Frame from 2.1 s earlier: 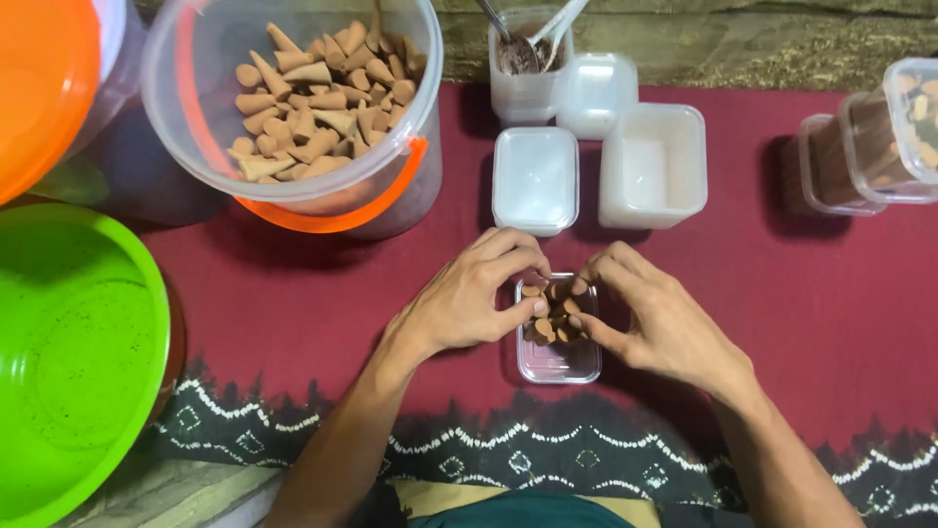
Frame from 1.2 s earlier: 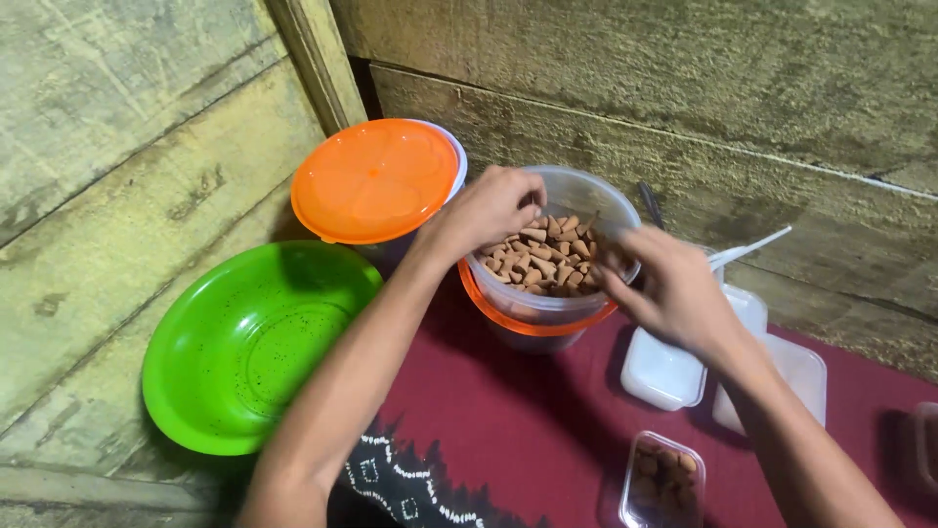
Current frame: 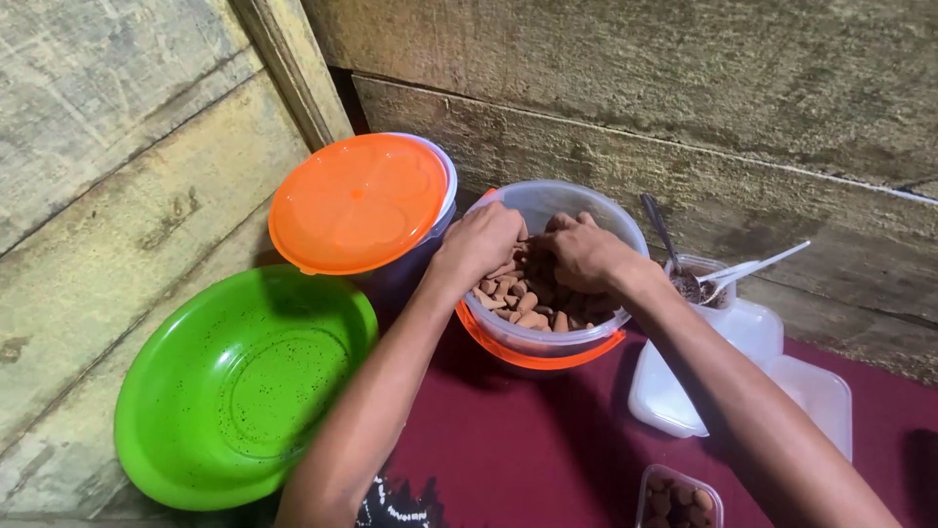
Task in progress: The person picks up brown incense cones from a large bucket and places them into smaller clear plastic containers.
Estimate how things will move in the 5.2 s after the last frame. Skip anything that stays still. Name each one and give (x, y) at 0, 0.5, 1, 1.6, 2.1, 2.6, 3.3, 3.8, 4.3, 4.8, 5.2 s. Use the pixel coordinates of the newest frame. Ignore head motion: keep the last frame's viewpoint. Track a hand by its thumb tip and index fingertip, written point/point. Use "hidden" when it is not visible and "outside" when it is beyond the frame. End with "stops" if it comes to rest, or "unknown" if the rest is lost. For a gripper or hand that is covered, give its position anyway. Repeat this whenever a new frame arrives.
brown incense cone: hidden hidden hidden hidden hidden hidden hidden (674, 482) (675, 515) (670, 507) (668, 508)
brown incense cone: hidden hidden hidden hidden hidden hidden (707, 425) (741, 514) outside outside outside
left hand: (504, 255)/(510, 254) (499, 261)/(505, 254) (513, 265)/(525, 241) (524, 263)/(526, 256) (516, 259)/(522, 249) (524, 241)/(529, 227) (625, 359)/(653, 346) (681, 502)/(688, 469) (672, 515)/(683, 504) (667, 509)/(678, 495) (670, 513)/(675, 496)
right hand: (559, 270)/(542, 250) (561, 268)/(549, 256) (562, 261)/(552, 241) (565, 257)/(551, 244) (568, 254)/(556, 243) (554, 241)/(552, 236) (728, 427)/(724, 417) outside/(729, 511) outside outside/(716, 521) outside

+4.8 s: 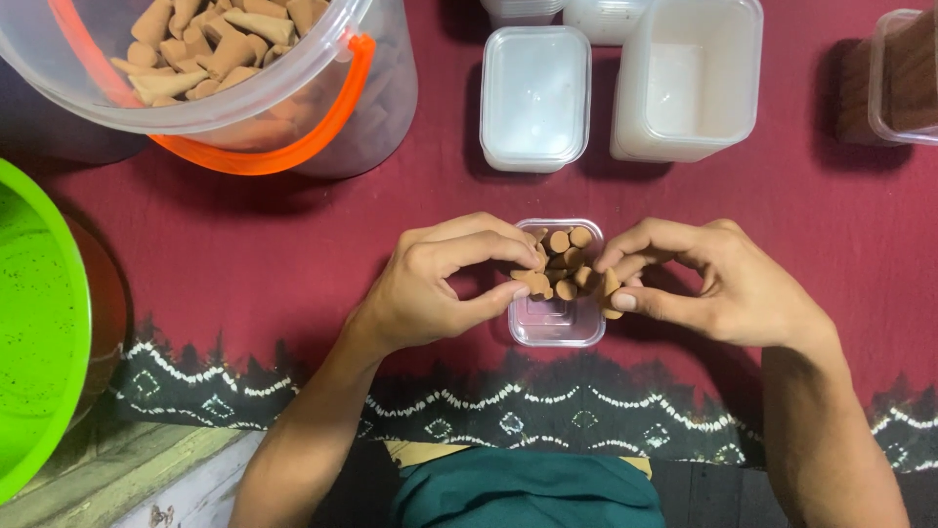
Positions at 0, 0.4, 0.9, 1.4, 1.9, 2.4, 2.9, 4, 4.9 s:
brown incense cone: (532, 280) (529, 283) (529, 284) (532, 287) (528, 285) (525, 292) (524, 299) hidden hidden
brown incense cone: (611, 292) (594, 318) (592, 306) (639, 270) (602, 304) (602, 303) (610, 284) (622, 284) (608, 299)
left hand: (530, 282)/(538, 263) (534, 286)/(535, 265) (531, 287)/(535, 270) (535, 289)/(537, 281) (530, 291)/(538, 276) (526, 299)/(510, 287) (526, 300)/(550, 294) (547, 301)/(547, 321) (545, 307)/(525, 312)
right hand: (616, 301)/(596, 264) (603, 321)/(600, 305) (613, 311)/(609, 299) (622, 303)/(611, 283) (601, 340)/(607, 303) (607, 324)/(599, 300) (614, 301)/(609, 273) (619, 299)/(616, 277) (612, 320)/(605, 287)

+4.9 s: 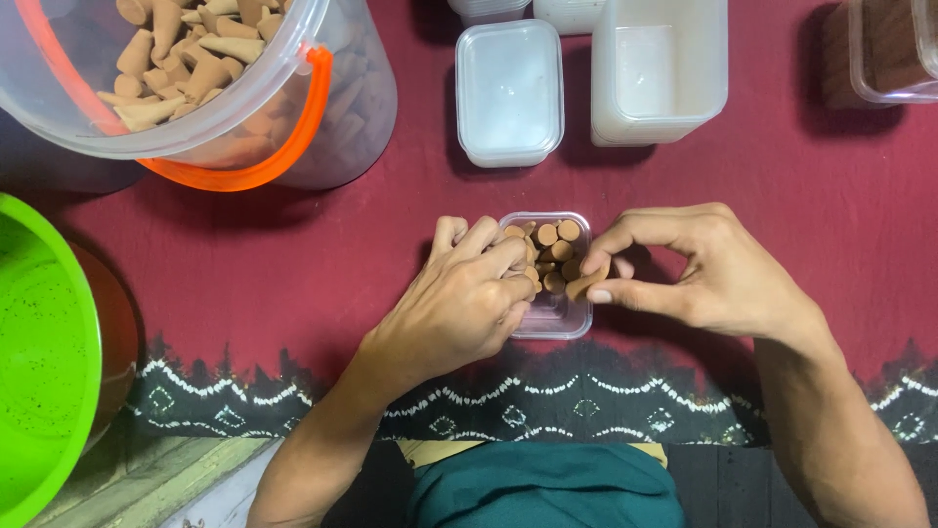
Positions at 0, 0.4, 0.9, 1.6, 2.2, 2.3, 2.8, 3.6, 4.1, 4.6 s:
brown incense cone: (586, 282) (555, 313) (594, 281) (548, 307) hidden hidden hidden hidden hidden (533, 309)
left hand: (529, 295)/(511, 302) (513, 270)/(521, 260) (520, 368)/(537, 215) (526, 362)/(540, 231) (528, 367)/(534, 212) (529, 366)/(531, 205) stops
right hand: (591, 302)/(583, 271) (567, 327)/(563, 302) (597, 292)/(584, 268) (567, 331)/(550, 296) (550, 330)/(536, 305) (551, 328)/(532, 307) (536, 319)/(528, 307) (539, 323)/(537, 309) (543, 324)/(519, 296) (538, 332)/(534, 306)

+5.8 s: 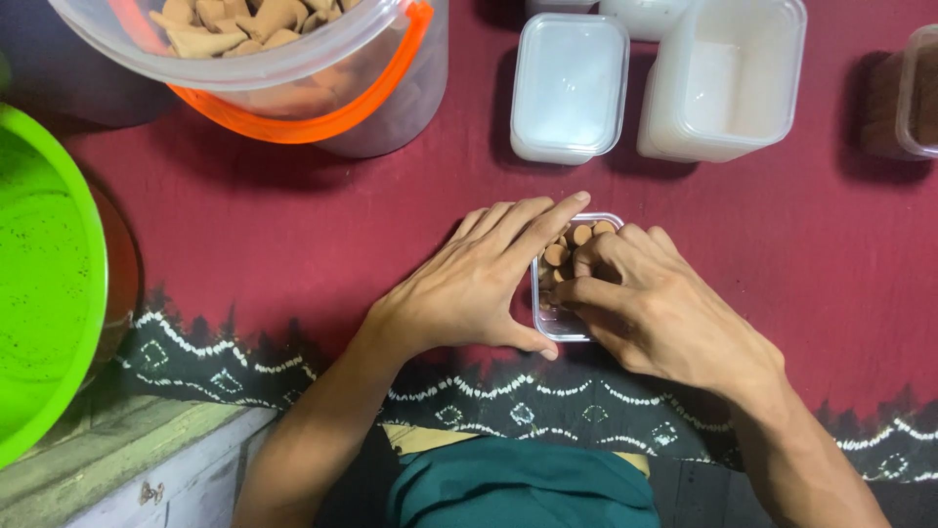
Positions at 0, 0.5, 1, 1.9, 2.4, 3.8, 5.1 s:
left hand: (554, 364)/(580, 198) (553, 366)/(579, 198) (549, 367)/(580, 200) outside outside outside outside
right hand: (578, 318)/(579, 309) (577, 320)/(569, 301) (580, 319)/(561, 294) (547, 220)/(536, 176) outside outside outside

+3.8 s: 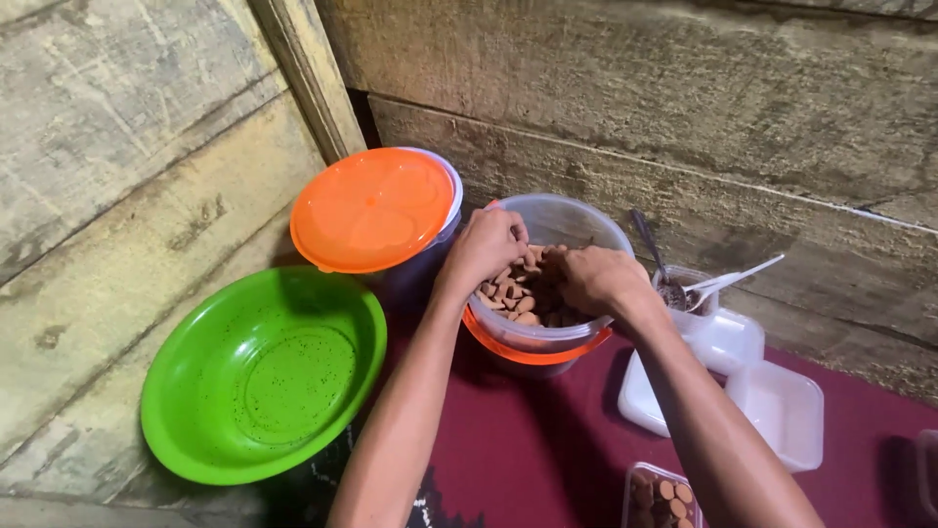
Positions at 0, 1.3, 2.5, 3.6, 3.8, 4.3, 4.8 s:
brown incense cone: hidden (545, 243) (529, 236) (531, 230) (540, 226) (613, 362) (723, 478)
tan incense cone: hidden hidden hidden hidden hidden (677, 389) (725, 513)
left hand: (524, 250)/(523, 252) (529, 234)/(539, 225) (525, 234)/(516, 227) (521, 232)/(519, 224) (527, 230)/(527, 223) (595, 358)/(598, 355) (709, 471)/(716, 454)
right hand: (557, 272)/(566, 273) (553, 284)/(568, 282) (533, 308)/(526, 292) (550, 257)/(548, 263) (564, 237)/(557, 239) (694, 360)/(665, 363) (743, 496)/(730, 483)

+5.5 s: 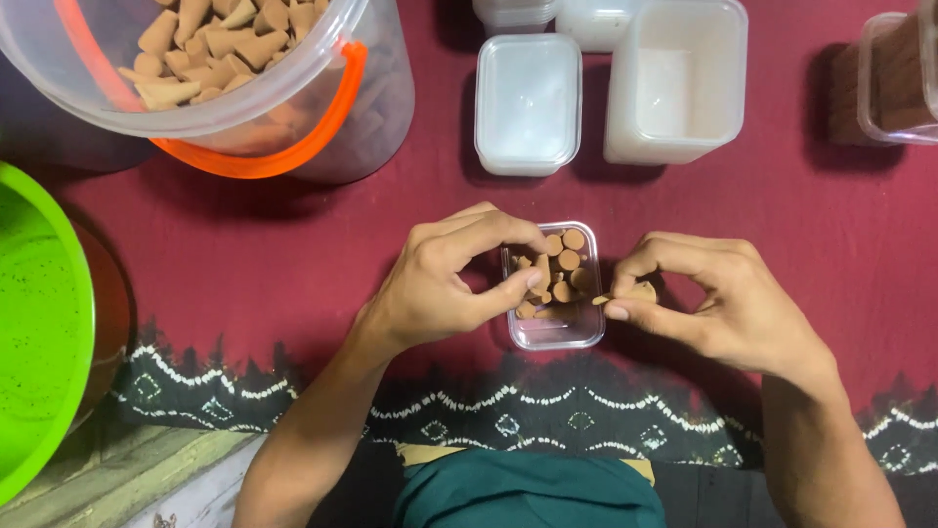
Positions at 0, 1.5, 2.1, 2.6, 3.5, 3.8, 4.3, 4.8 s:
brown incense cone: (539, 274) (567, 292) (572, 287) (584, 299) hidden hidden (581, 323) hidden
tan incense cone: (636, 293) (619, 292) (627, 290) (667, 252) (659, 278) (645, 304) (637, 301) (634, 301)
left hand: (540, 268)/(545, 249) (561, 295)/(555, 275) (561, 295)/(560, 276) (567, 307)/(568, 297) (556, 337)/(569, 316) (552, 323)/(561, 315) (557, 338)/(557, 324) (567, 339)/(571, 325)
right hand: (607, 315)/(620, 301) (593, 310)/(585, 277) (602, 306)/(591, 279) (638, 258)/(631, 240) (626, 292)/(613, 274) (622, 320)/(599, 292) (613, 318)/(593, 293) (611, 316)/(591, 295)

